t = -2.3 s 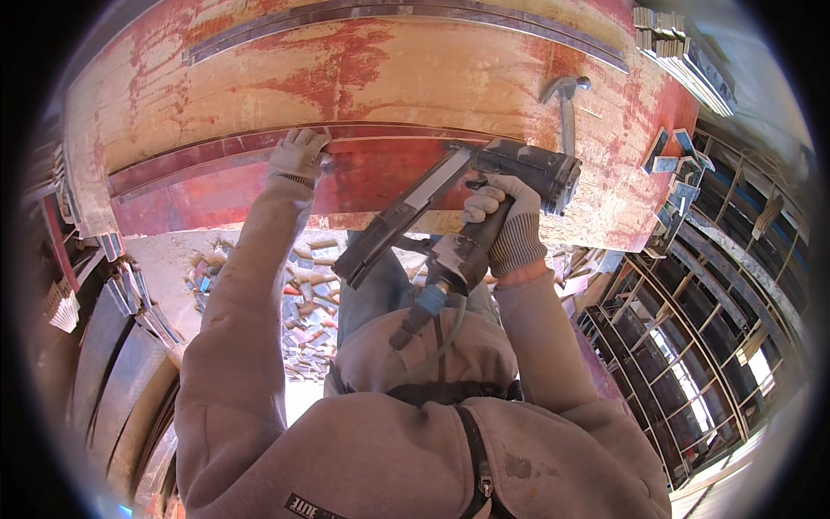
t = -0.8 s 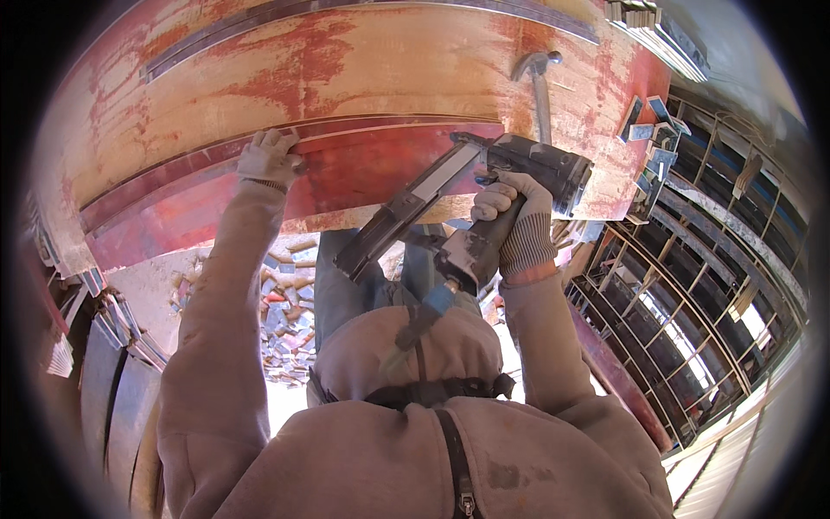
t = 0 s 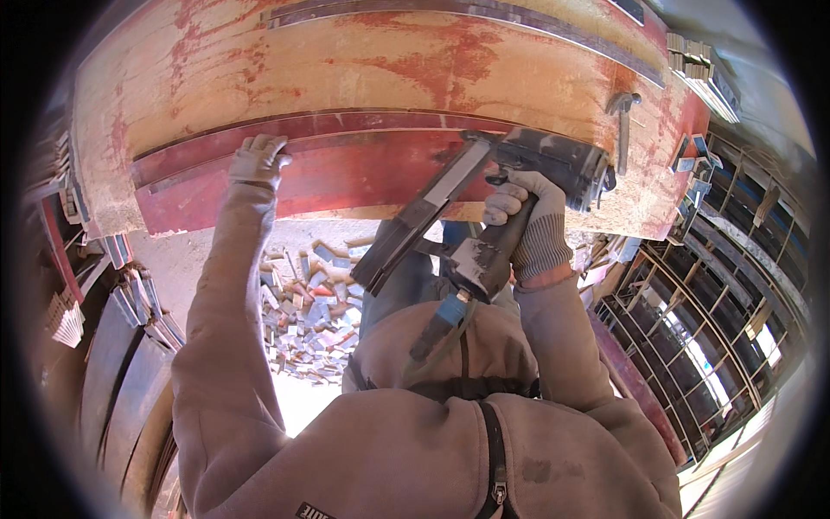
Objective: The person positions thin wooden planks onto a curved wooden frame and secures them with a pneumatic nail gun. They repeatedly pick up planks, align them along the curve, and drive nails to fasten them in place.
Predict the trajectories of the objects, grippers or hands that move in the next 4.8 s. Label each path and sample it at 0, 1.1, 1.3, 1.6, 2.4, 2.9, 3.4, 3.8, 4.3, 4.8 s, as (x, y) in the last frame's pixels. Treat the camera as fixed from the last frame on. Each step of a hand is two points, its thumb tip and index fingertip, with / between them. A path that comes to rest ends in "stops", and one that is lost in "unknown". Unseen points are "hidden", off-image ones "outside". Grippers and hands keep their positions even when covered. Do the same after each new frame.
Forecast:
black pneumatic nail gun: (499, 205) (268, 225) (231, 221) (219, 230) (147, 237) (139, 242) (420, 289) (630, 238) (630, 200) (630, 200)
wide red plank with edge strip: (383, 169) (383, 169) (383, 169) (383, 169) (383, 169) (383, 169) (383, 169) (389, 167) (375, 177) (369, 185)
left hand: (290, 158)/(288, 138) (199, 179)/(197, 160) (202, 178)/(200, 159) (195, 182)/(194, 164) (178, 189)/(178, 171) (148, 221)/(136, 209) (247, 207)/(226, 169) (309, 156)/(310, 120) (284, 169)/(292, 154) (252, 190)/(266, 187)
right hand: (518, 170)/(527, 189) (301, 180)/(306, 199) (260, 179)/(263, 195) (244, 190)/(247, 204) (162, 209)/(160, 213) (153, 211)/(152, 221) (454, 263)/(454, 274) (619, 236)/(624, 235) (619, 175)/(613, 175) (562, 219)/(563, 230)

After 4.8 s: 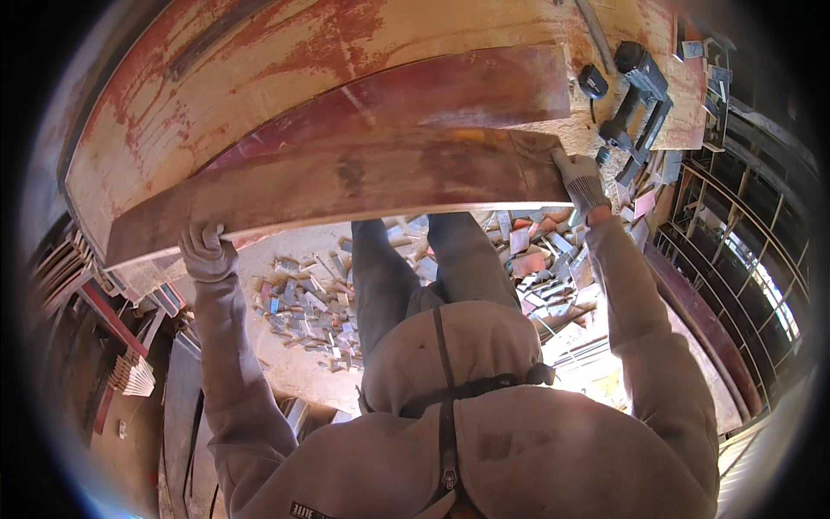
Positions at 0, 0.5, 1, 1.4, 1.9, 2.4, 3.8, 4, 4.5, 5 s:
claw hammer: (590, 23) (590, 23) (590, 23) (590, 23) (604, 18) (497, 176) (427, 128) (428, 130) (253, 209) (170, 252)
wide red plank with edge strip: (348, 175) (348, 127) (349, 115) (340, 114) stops
left hand: (212, 228)/(216, 223) (361, 192)/(352, 157) (337, 193)/(336, 154) (385, 181)/(396, 134) (434, 155)/(456, 112) (325, 190)/(323, 152) (212, 245)/(195, 221) (197, 250)/(179, 229) (194, 256)/(179, 231) (182, 259)/(168, 238)
right hand: (558, 147)/(568, 160) (565, 79)/(576, 79) (486, 158)/(481, 117) (588, 32)/(614, 31) (595, 26)/(596, 32) (489, 175)/(481, 165) (415, 138)/(431, 135) (415, 141)/(433, 139) (250, 215)/(255, 193) (175, 257)/(169, 248)

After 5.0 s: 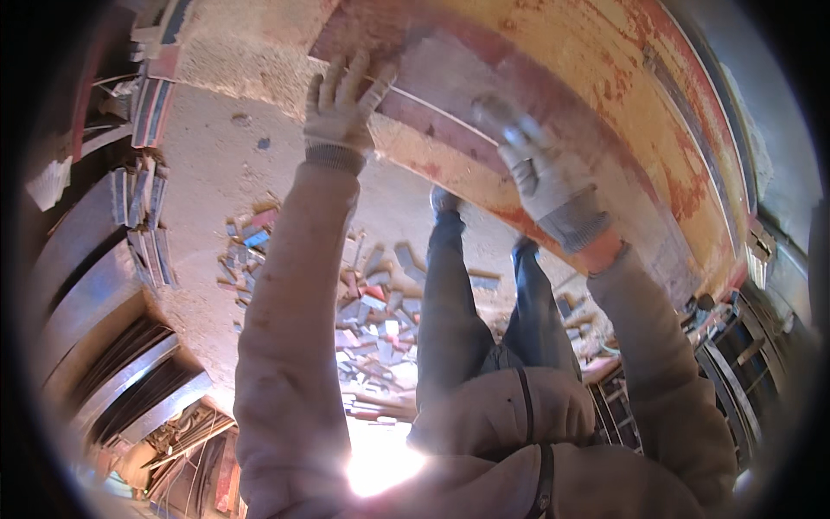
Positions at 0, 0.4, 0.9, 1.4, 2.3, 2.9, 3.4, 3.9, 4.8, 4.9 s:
claw hammer: (516, 135) (504, 112) (531, 184) (624, 274) (653, 320) (652, 322) (642, 288) (706, 281) (721, 255) (722, 252)
wide red plank with edge strip: (558, 130) (558, 130) (558, 130) (558, 130) (558, 130) (558, 130) (558, 130) (599, 205) (525, 212) (464, 196)
left hand: (352, 113)/(392, 73) (327, 102)/(353, 55) (339, 119)/(368, 62) (552, 228)/(581, 200) (610, 273)/(637, 256) (621, 282)/(648, 269) (597, 267)/(628, 242) (571, 236)/(550, 213) (530, 257)/(527, 241) (375, 207)/(399, 198)
right hand: (502, 145)/(502, 123) (490, 133)/(489, 94) (530, 201)/(529, 174) (620, 284)/(627, 272) (651, 326)/(644, 326) (651, 328)/(641, 328) (644, 303)/(647, 294) (709, 293)/(712, 288) (727, 322)/(728, 307) (741, 328)/(743, 302)

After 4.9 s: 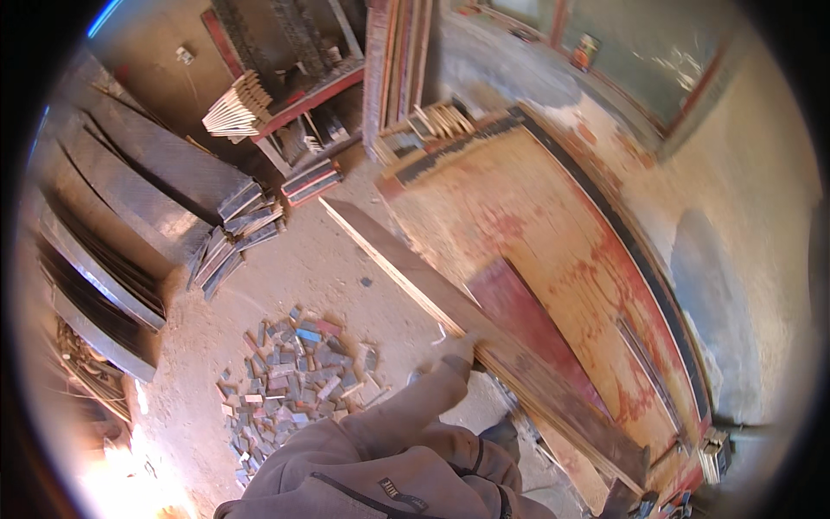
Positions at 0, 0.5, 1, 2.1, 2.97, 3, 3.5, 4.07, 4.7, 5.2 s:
wide red plank with edge strip: (508, 353) (411, 193) (377, 75) (375, 63) hidden hidden hidden hidden hidden hidden
wide red plank: (555, 350) (555, 350) (555, 350) (555, 350) (555, 350) (555, 350) (600, 431) (621, 452) (607, 514) (617, 496)
left hand: (485, 333)/(489, 338) (370, 163)/(372, 174) (344, 86)/(348, 95) (381, 182)/(375, 188) (546, 356)/(537, 363) (546, 354)/(538, 360) (560, 400)/(558, 392) (611, 422)/(605, 417) (621, 517)/(626, 500) (619, 500)/(627, 478)
right hand: (646, 426)/(652, 423) (560, 194)/(558, 185) (384, 34)/(384, 29) (365, 378)/(356, 376) outside outside (627, 491)/(623, 491) (653, 508)/(643, 509) outside outside

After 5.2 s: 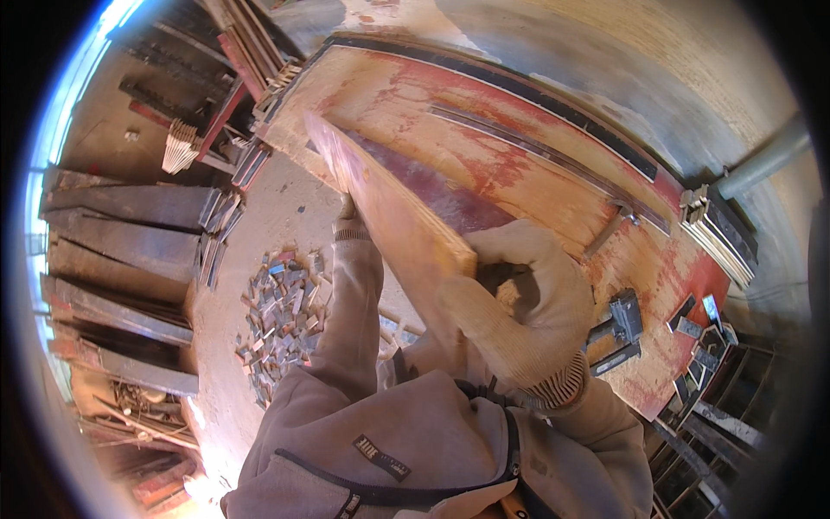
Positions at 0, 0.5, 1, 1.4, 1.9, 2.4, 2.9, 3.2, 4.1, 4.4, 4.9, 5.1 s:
wide red plank: (389, 214) (471, 193) (462, 210) (417, 134) (552, 195) (524, 264) (455, 233) (457, 242) (441, 245) stops
thin dark wooden strip: (564, 165) (564, 165) (564, 165) (564, 165) (564, 165) (564, 165) (564, 165) (564, 165) (548, 205) (504, 214) (479, 215) (483, 214)
left hand: (351, 197)/(377, 183) (402, 165)/(420, 164) (365, 138)/(388, 149) (353, 98)/(370, 113) (544, 190)/(552, 181) (499, 240)/(503, 232) (446, 204)/(446, 178) (459, 244)/(462, 202) (529, 203)/(541, 181) (491, 218)/(502, 208) (444, 213)/(458, 204) (444, 214)/(457, 206)
right hand: (472, 271)/(492, 214) (595, 258)/(583, 251) (593, 263)/(586, 258) (557, 260)/(562, 254) (749, 260)/(735, 238) (691, 386)/(683, 379) (578, 327)/(577, 330) (606, 305)/(616, 303) (621, 280)/(626, 265) (581, 290)/(588, 274) (536, 277)/(546, 266) (549, 283)/(565, 269)

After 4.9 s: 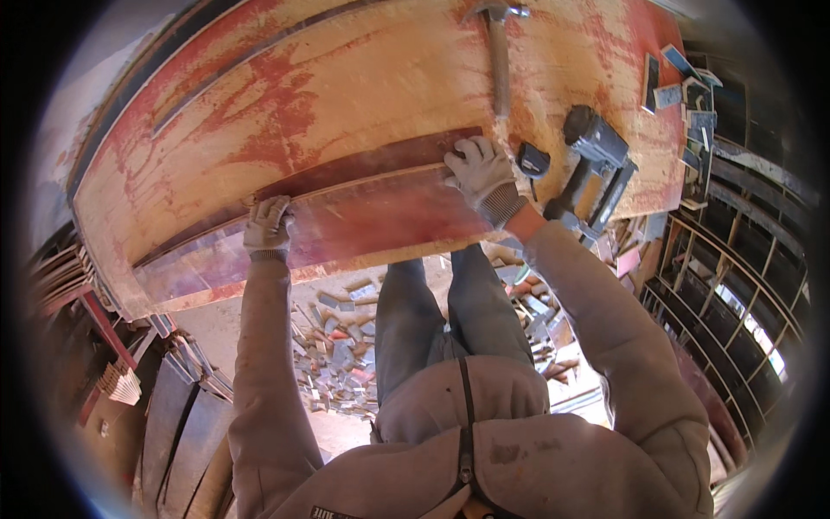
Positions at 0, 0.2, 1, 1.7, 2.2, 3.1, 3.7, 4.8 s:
black tape measure: (532, 160) (532, 160) (506, 243) (583, 174) (573, 166) (561, 167) (554, 166) (534, 181)
thin dark wooden strip: (318, 193) (319, 194) (336, 189) (343, 188) (345, 187) (349, 185) (353, 184) (335, 188)
left hand: (288, 217)/(288, 198) (290, 217)/(290, 198) (468, 231)/(463, 210) (410, 187)/(409, 167) (410, 187)/(413, 165) (401, 184)/(410, 164) (394, 184)/(404, 164) (402, 186)/(410, 167)
right hand: (449, 181)/(449, 157) (471, 177)/(476, 146) (525, 252)/(510, 188) (575, 172)/(582, 174) (565, 161)/(571, 161) (553, 164)/(563, 165) (550, 159)/(557, 158) (564, 163)/(608, 157)

